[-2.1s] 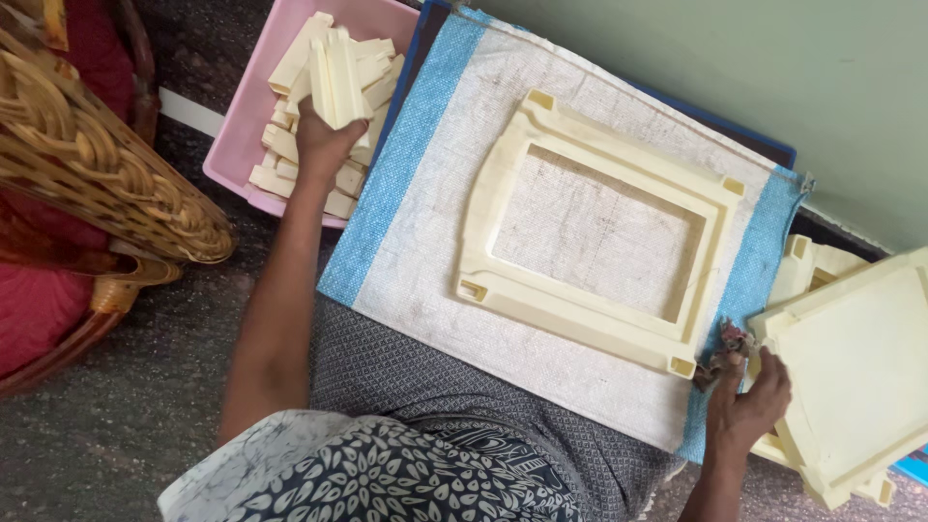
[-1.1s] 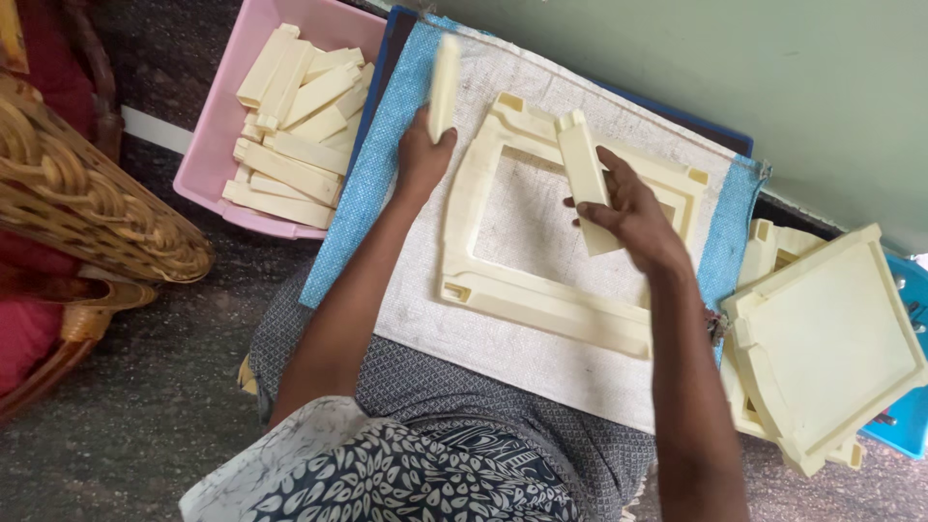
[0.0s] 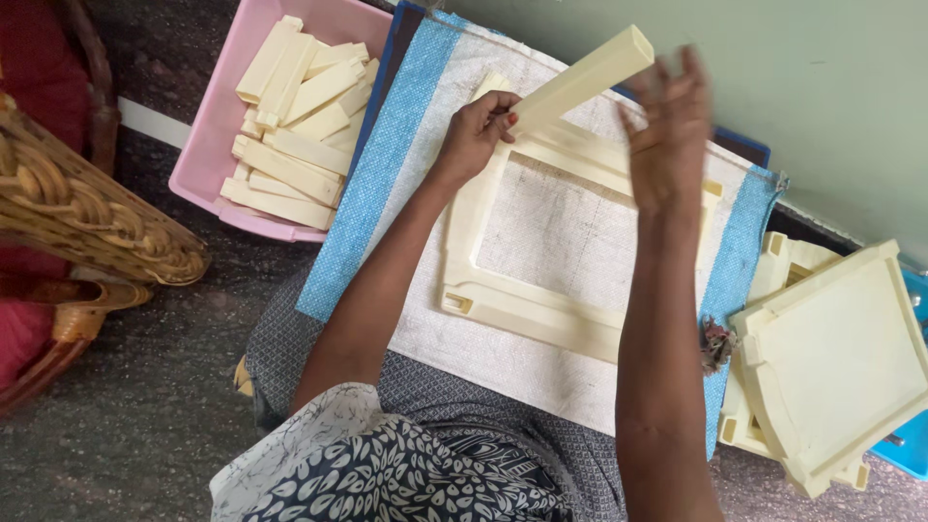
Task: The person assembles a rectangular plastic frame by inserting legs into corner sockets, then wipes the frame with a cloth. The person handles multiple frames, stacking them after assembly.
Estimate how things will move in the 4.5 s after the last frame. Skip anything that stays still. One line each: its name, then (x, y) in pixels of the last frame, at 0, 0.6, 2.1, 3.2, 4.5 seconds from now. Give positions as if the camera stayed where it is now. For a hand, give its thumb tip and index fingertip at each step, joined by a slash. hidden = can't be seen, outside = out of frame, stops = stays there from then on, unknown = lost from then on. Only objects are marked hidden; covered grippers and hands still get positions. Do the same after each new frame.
cream plastic leg: (580, 83) (569, 75) (548, 67) stops
cream plastic leg: (490, 87) (490, 87) (454, 121) (778, 172) (767, 168)
left hand: (516, 113)/(523, 103) (509, 145)/(496, 87) (462, 129)/(455, 110) (652, 210)/(676, 167) (657, 208)/(682, 169)
right hand: (666, 85)/(694, 51) (546, 91)/(557, 78) (593, 232)/(590, 218) (738, 186)/(757, 172) (736, 183)/(745, 169)

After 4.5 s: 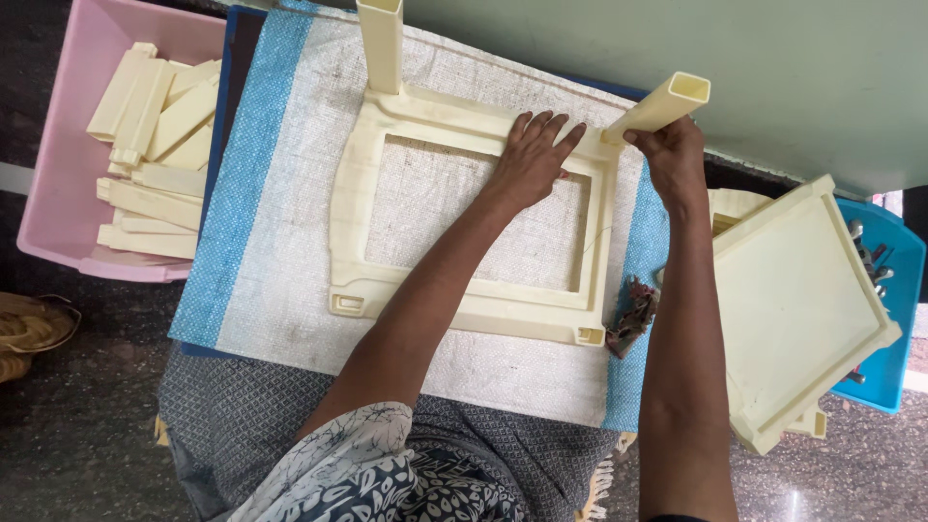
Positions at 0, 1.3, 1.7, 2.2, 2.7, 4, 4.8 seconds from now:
cream plastic leg: (658, 109) (660, 107) (654, 111) (632, 123) (639, 119) stops
cream plastic leg: hidden hidden hidden hidden hidden (202, 143) (388, 266)
left hand: (564, 171)/(580, 125) (566, 167)/(583, 125) (565, 171)/(581, 127) (557, 179)/(577, 133) (195, 151)/(174, 123) (228, 180)/(215, 140) (359, 327)/(349, 272)
right hand: (630, 130)/(636, 114) (620, 147)/(639, 109) outside (654, 13)/outside (437, 243)/(446, 213) (436, 233)/(437, 212) (391, 282)/(402, 247)

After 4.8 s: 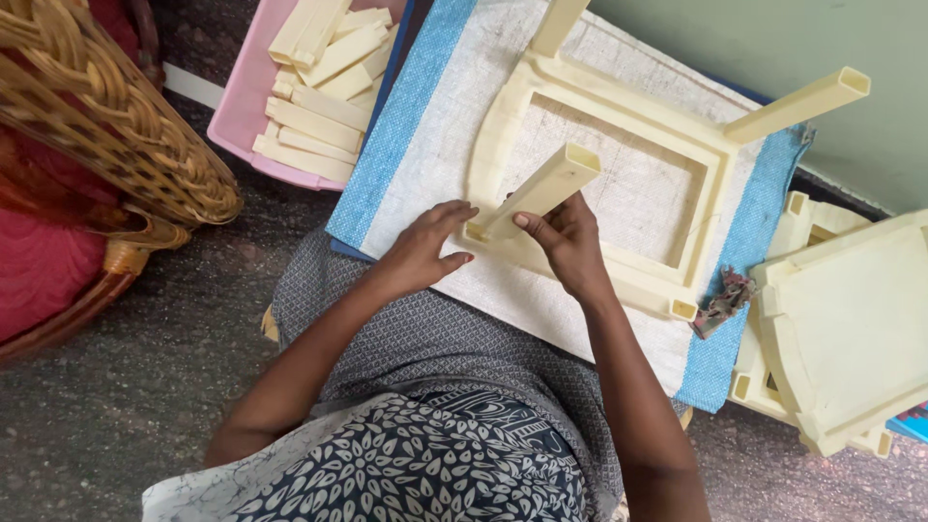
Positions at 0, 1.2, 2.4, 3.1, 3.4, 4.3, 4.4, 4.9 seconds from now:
cream plastic leg: (541, 193) (495, 223) (492, 213) stops
cream plastic leg: hidden hidden hidden (443, 49) (621, 199) (755, 310) (749, 308) (739, 314)
left hand: (473, 258)/(477, 205) (471, 245)/(480, 215) (313, 152)/(314, 123) (409, 117)/(397, 80) (560, 219)/(586, 174) (660, 326)/(683, 291) (661, 324)/(681, 291) (656, 317)/(681, 290)
right hand: (521, 218)/(534, 190) (482, 245)/(489, 224) (519, 247)/(526, 224) (557, 240)/(563, 218) (657, 267)/(720, 244) (734, 318)/(750, 295) (729, 316)/(743, 295) (720, 319)/(729, 301)

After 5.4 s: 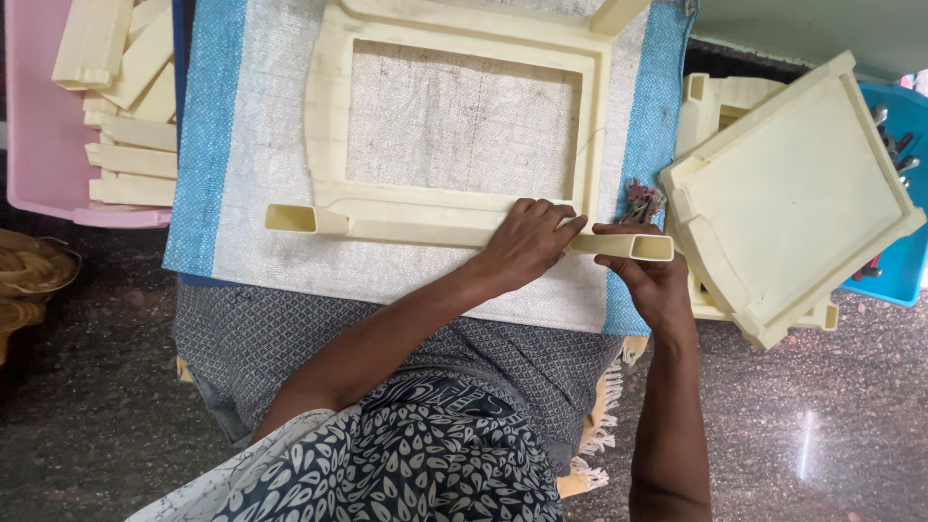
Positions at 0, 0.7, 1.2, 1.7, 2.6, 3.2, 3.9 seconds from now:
cream plastic leg: (304, 219) (304, 219) (304, 219) (309, 222) (290, 172) stops
cream plastic leg: (624, 245) (642, 249) (629, 270) (604, 265) (579, 250) stops
rectangular cream plastic frame: (461, 119) (461, 119) (461, 119) (461, 123) (485, 111) (466, 108) (468, 108)
left hand: (561, 252)/(582, 218) (573, 256)/(585, 224) (465, 285)/(468, 257) (363, 241)/(314, 186) (309, 120)/(290, 76) (323, 111)/(309, 67) (297, 148)/(310, 121)
right hand: (606, 256)/(607, 233) (600, 256)/(609, 226) (586, 259)/(614, 202) (632, 196)/(620, 185) (594, 143)/(629, 111) (620, 136)/(626, 113) (605, 204)/(600, 196)

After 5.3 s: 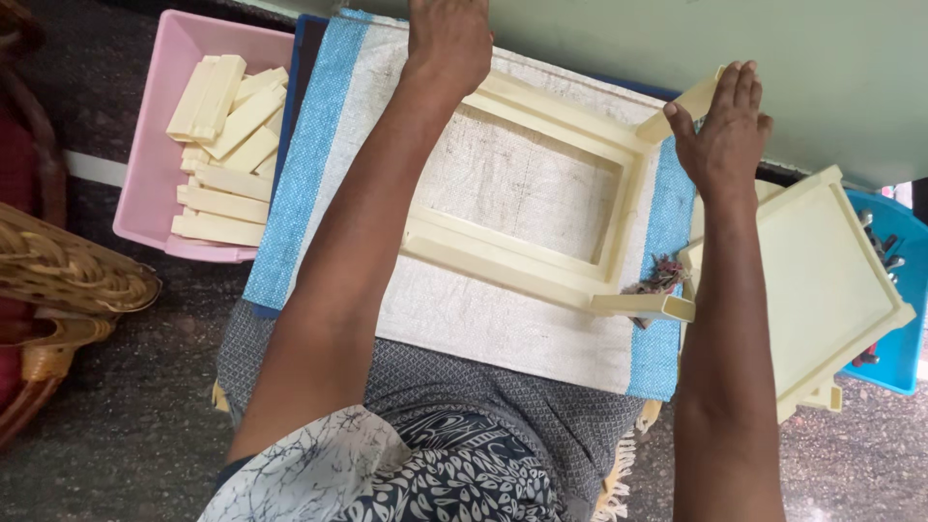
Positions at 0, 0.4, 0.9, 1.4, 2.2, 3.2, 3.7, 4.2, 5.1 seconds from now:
solid cream plastic panel: (812, 293) (812, 293) (812, 293) (812, 293) (787, 296) (847, 97) hidden hidden outside
left hand: (485, 29)/(480, 10) (468, 17)/(463, 18) (445, 169)/(420, 98) (439, 167)/(425, 105) (438, 168)/(418, 114) (411, 169)/(396, 136) (334, 117)/(342, 95) (337, 142)/(322, 112) (168, 62)/(218, 43)
right hand: (667, 110)/(737, 66) (656, 93)/(706, 36) (464, 11)/outside (470, 8)/outside (691, 331)/(730, 294) (867, 354)/(908, 349) unknown

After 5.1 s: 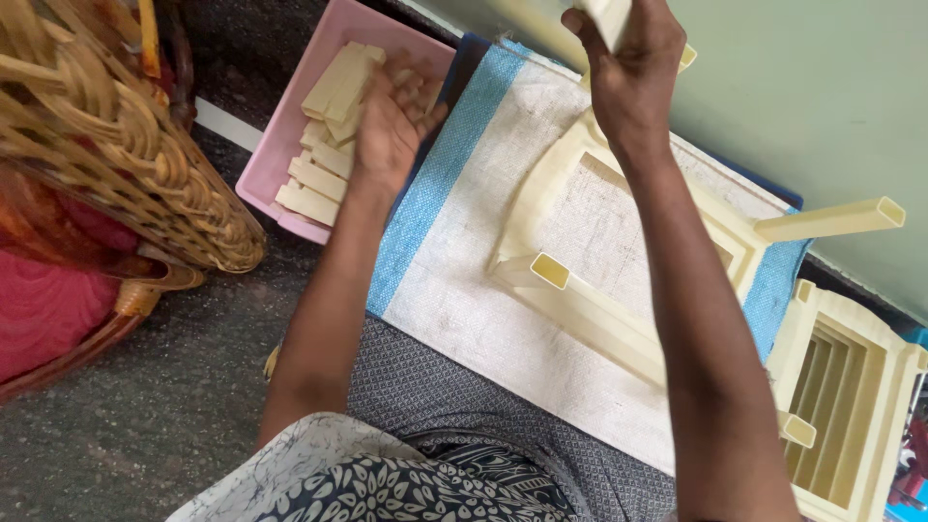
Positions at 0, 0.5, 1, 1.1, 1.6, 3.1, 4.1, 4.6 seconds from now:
cream plastic leg: (532, 271) (532, 271) (532, 271) (532, 271) (532, 271) (532, 271) (534, 256) (549, 251)
solid cream plastic panel: (609, 20) (471, 88) (468, 42) (468, 39) (452, 35) (541, 108) stops
left hand: (376, 72)/(414, 60) (356, 102)/(366, 92) (418, 58)/(411, 43) (430, 51)/(416, 41) (408, 33)/(415, 46) (556, 301)/(551, 228) (563, 280)/(558, 232) (552, 272)/(544, 238)
right hand: (568, 22)/outside (541, 133)/(521, 124) (649, 26)/outside (643, 39)/outside (582, 146)/(580, 110) (852, 462)/(881, 431) (787, 359)/(817, 352) (537, 249)/(549, 235)

